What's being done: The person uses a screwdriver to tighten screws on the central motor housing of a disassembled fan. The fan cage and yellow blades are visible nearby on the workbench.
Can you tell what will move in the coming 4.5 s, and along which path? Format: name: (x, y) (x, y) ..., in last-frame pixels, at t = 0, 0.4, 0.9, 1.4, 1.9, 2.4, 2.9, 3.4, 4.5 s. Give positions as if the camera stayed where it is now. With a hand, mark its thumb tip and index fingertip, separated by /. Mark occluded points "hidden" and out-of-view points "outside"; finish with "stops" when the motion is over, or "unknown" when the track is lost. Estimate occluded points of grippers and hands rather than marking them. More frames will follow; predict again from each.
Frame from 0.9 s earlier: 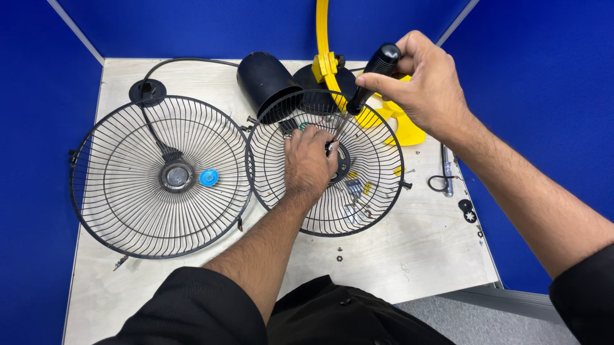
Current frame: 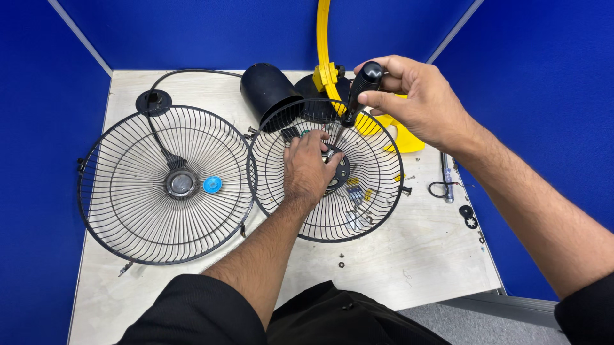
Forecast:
black-handled screwdriver: (356, 101) (361, 101) (356, 103) (359, 105) (364, 109) (364, 106) (367, 114) (365, 108) (363, 105)
left hand: (341, 158)/(327, 139) (343, 159)/(330, 144) (344, 160)/(332, 148) (339, 154)/(330, 148) (338, 153)/(330, 148) (340, 156)/(333, 150) stops
right hand: (366, 95)/(363, 70) (360, 86)/(388, 74) (367, 97)/(360, 74) (362, 97)/(384, 82) (371, 99)/(358, 71) (365, 94)/(386, 82) (371, 107)/(358, 82) (372, 99)/(368, 78) (367, 88)/(379, 69)

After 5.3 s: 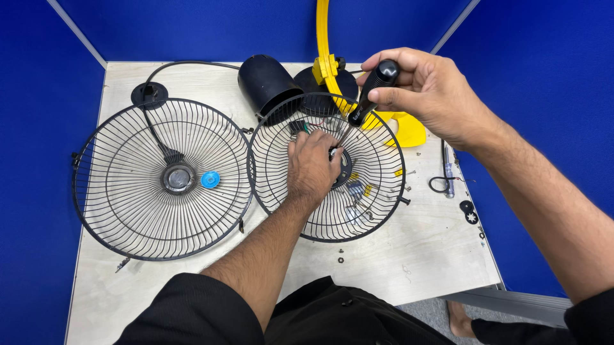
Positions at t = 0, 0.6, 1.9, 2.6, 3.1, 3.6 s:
black-handled screwdriver: (366, 103) (365, 103) (361, 109) (364, 104) (370, 119) (362, 108)
right hand: (374, 94)/(366, 68) (362, 84)/(374, 61) (372, 104)/(365, 71) (361, 85)/(391, 71) (371, 108)/(366, 93) (373, 99)/(361, 71)

